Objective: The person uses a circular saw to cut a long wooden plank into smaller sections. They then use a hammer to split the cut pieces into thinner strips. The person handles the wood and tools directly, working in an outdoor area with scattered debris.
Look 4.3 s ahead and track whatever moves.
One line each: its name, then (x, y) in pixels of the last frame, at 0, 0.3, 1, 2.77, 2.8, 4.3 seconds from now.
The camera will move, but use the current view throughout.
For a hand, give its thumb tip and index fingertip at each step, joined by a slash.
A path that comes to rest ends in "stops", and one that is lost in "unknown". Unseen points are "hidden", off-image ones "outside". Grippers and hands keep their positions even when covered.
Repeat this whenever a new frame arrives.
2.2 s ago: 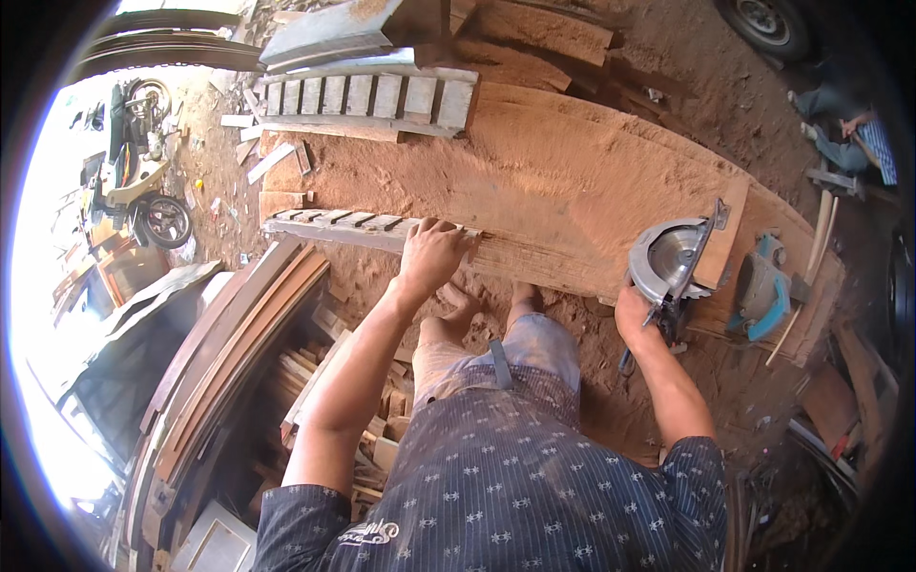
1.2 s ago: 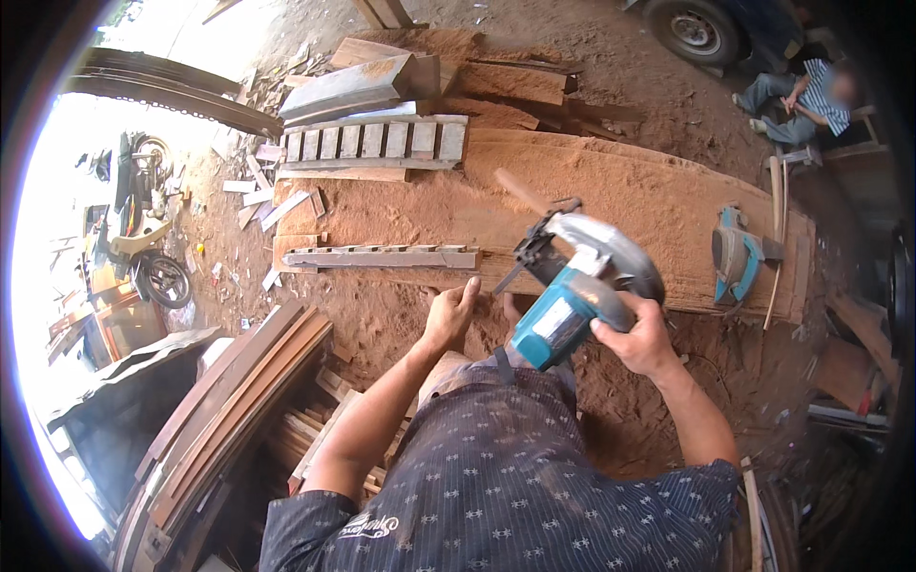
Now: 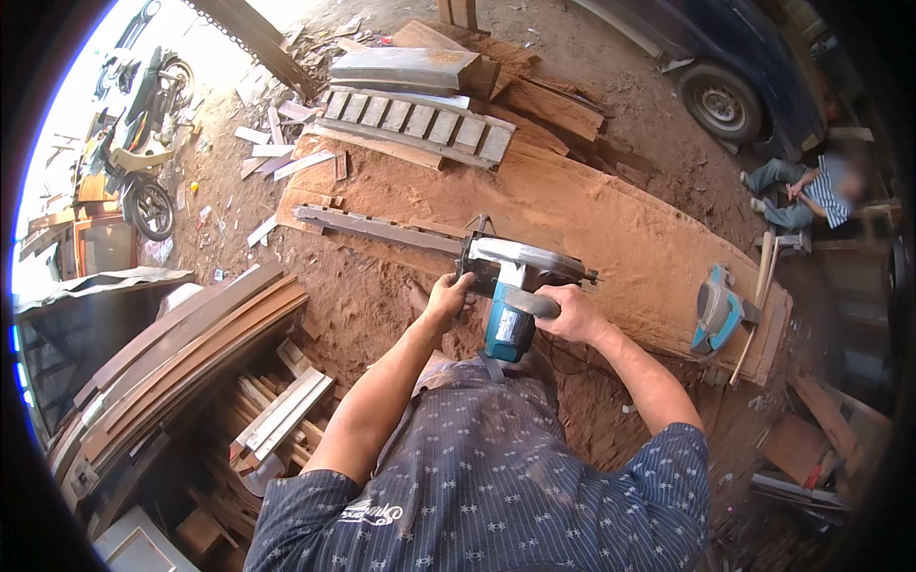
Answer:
teal circular saw: (518, 286) (496, 282) (468, 274) (354, 240) (352, 240) (286, 218)
left hand: (472, 274)/(467, 279) (454, 270)/(449, 275) (435, 266)/(434, 272) (360, 249)/(360, 256) (359, 249)/(359, 256) (300, 234)/(305, 239)
right hand: (536, 321)/(535, 301) (518, 316)/(515, 296) (497, 309)/(496, 291) (394, 283)/(393, 266) (393, 283)/(392, 265) (317, 263)/(319, 245)

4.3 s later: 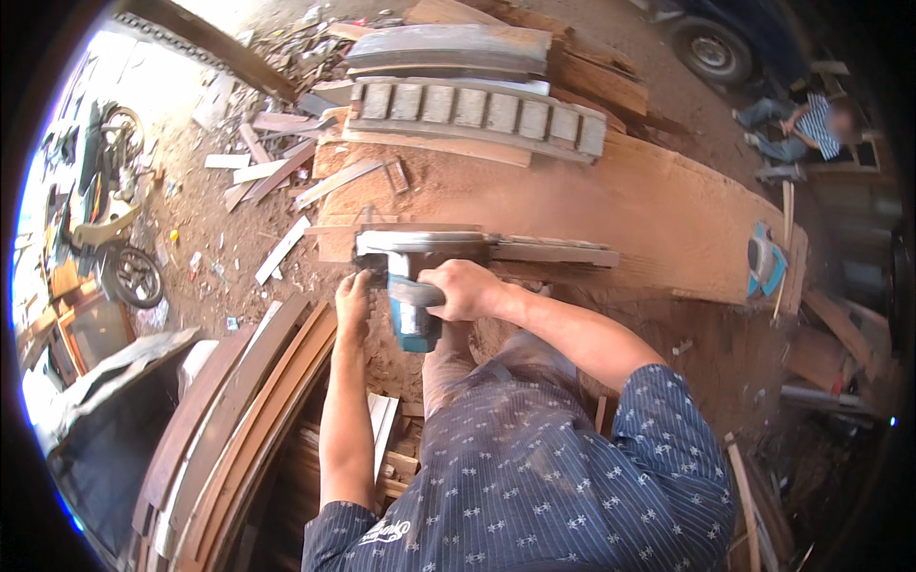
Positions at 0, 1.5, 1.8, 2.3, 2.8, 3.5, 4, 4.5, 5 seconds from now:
teal circular saw: (415, 276) (708, 269) (761, 230) (729, 228) (722, 223) (752, 230) stops
long slatted wooden plank: (512, 250) (512, 250) (500, 255) (607, 274) (617, 296) (760, 370) (555, 332) (519, 403) (473, 358)
left hand: (366, 272)/(370, 274) (494, 263)/(487, 272) (562, 226)/(547, 247) (507, 244)/(518, 239) (462, 266)/(495, 235) (581, 336)/(615, 286) (478, 431)/(501, 366) (372, 448)/(381, 378) (370, 325)/(389, 257)
right hand: (432, 310)/(424, 287) (697, 288)/(686, 252) (768, 219)/(755, 189) (691, 253)/(690, 249) (681, 252)/(680, 250) (620, 260)/(611, 213) (561, 283)/(545, 260) (531, 330)/(490, 269) (559, 283)/(490, 262)

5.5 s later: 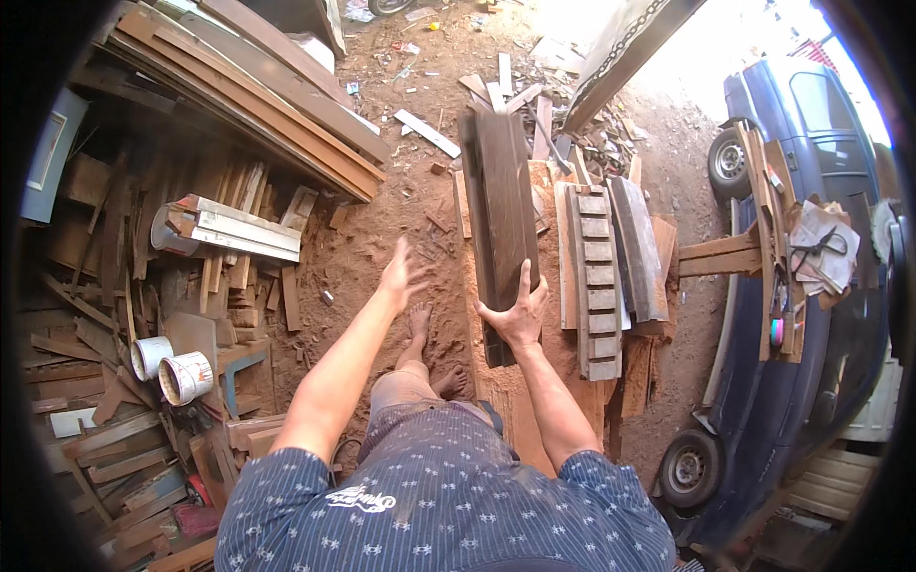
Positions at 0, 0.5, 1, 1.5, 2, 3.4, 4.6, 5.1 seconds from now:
long slatted wooden plank: (501, 229) (514, 270) (511, 279) (509, 294) (515, 300) (519, 308) (544, 317) (544, 317)
left hand: (402, 237)/(410, 248) (394, 297)/(397, 301) (512, 293)/(502, 318) (499, 293)/(495, 312) (507, 303)/(495, 310) (512, 318)/(509, 313) (379, 373)/(374, 372) (382, 401)/(374, 400)
right hand: (479, 306)/(531, 260) (521, 300)/(509, 291) (521, 299)/(496, 298) (522, 310)/(498, 304) (538, 319)/(504, 311) (552, 332)/(519, 323) (447, 538)/(444, 543) outside

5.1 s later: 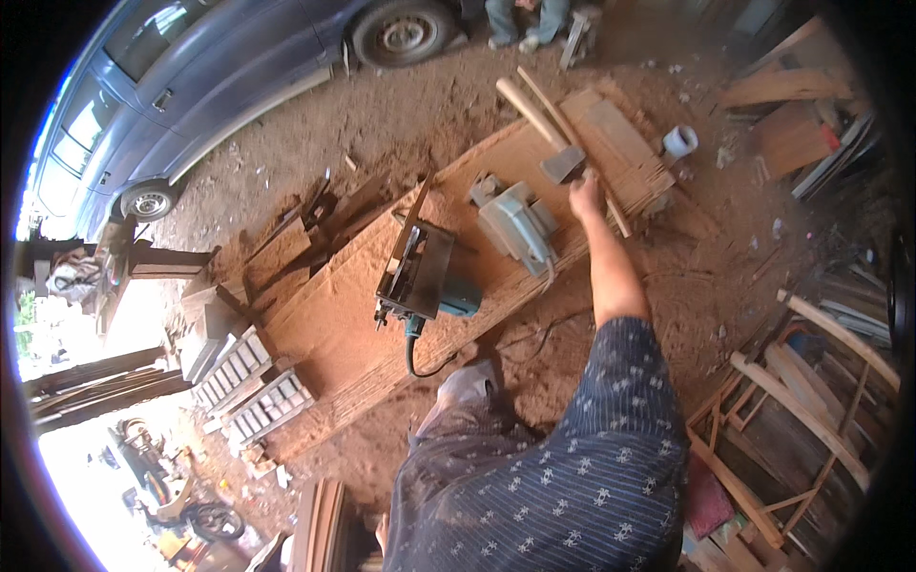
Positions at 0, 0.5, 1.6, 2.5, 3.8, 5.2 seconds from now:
long slatted wooden plank: (268, 409) (268, 409) (268, 409) (276, 434) (290, 442) (282, 448)
wooden-handled axe hammer: (544, 132) (517, 163) (485, 246) (314, 407) (323, 381) (273, 420)
left hand: (382, 499)/(387, 503) (344, 462)/(344, 461) (343, 435)/(344, 437) (292, 427)/(298, 432) (306, 422)/(304, 442) (290, 437)/(297, 446)
right hand: (570, 182)/(588, 172) (559, 167)/(565, 148) (471, 192)/(477, 199) (326, 389)/(332, 380) (341, 383)/(345, 376) (289, 420)/(294, 409)

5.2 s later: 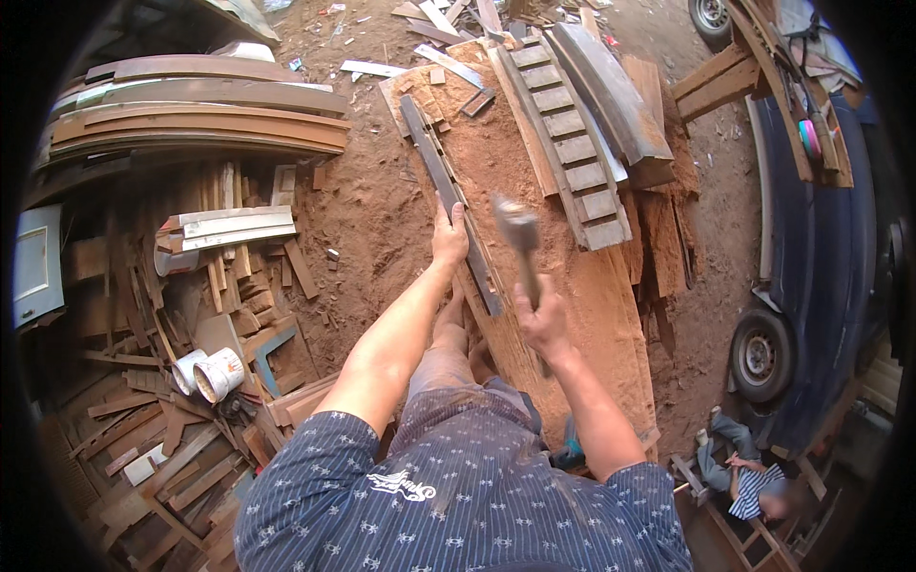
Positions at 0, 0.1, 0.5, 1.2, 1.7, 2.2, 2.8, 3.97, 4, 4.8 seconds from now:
long slatted wooden plank: (451, 203) (458, 200) (451, 202) (454, 196) (454, 197) (452, 198) (449, 198) (452, 194) (450, 194) (428, 206)
wooden-handled axe hammer: (527, 272) (524, 296) (510, 257) (495, 238) (501, 241) (481, 210) (475, 181) (474, 173) (474, 173) (554, 285)
left hand: (459, 204)/(436, 192) (464, 201)/(442, 190) (456, 204)/(438, 193) (455, 204)/(441, 189) (457, 210)/(442, 194) (458, 212)/(441, 197) (461, 217)/(444, 203) (458, 219)/(441, 203) (457, 219)/(440, 201) (435, 219)/(415, 188)
right hand: (518, 288)/(524, 284) (517, 297)/(529, 300) (503, 264)/(510, 266) (488, 237)/(504, 243) (492, 238)/(504, 246) (473, 210)/(491, 219) (466, 178)/(480, 187) (454, 158)/(471, 166) (456, 162)/(473, 171) (545, 292)/(561, 274)

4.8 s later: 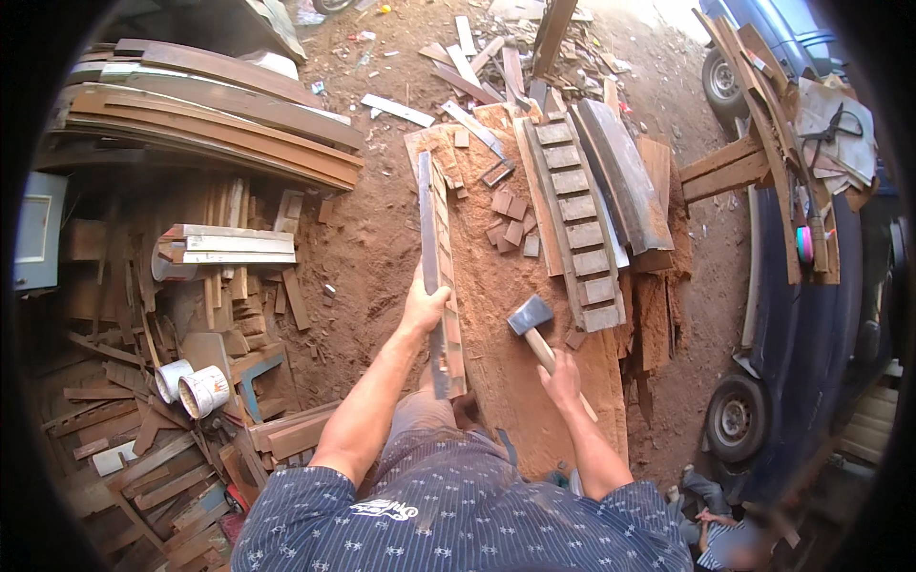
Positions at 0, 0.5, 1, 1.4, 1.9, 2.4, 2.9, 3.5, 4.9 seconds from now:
long slatted wooden plank: (441, 275) (509, 282) (626, 201) (604, 207) stops
long slatted wooden plank: (575, 222) (575, 222) (575, 222) (575, 222) (571, 210) (573, 212) (600, 248) (468, 310) (473, 284)
wooden-handled axe hammer: (545, 353) (548, 362) (548, 362) (548, 362) (548, 362) (548, 362) (548, 362) (542, 341) (595, 358)
handful of small wood blocks: (511, 222) (511, 222) (511, 222) (524, 207) (498, 142) hidden hidden hidden hidden
left hand: (447, 289)/(430, 254) (497, 318)/(495, 286) (535, 267)/(528, 219) (530, 235)/(529, 207) (489, 154)/(505, 144) (485, 234)/(489, 207) (527, 169)/(486, 127) (450, 352)/(473, 356) (426, 317)/(450, 307)
right hand: (538, 363)/(555, 347) (529, 330)/(527, 334) (645, 227)/(662, 232) (543, 312)/(554, 290) (567, 317)/(598, 287) (579, 326)/(605, 296) (622, 331)/(627, 307) (520, 366)/(528, 353) (592, 401)/(609, 391)

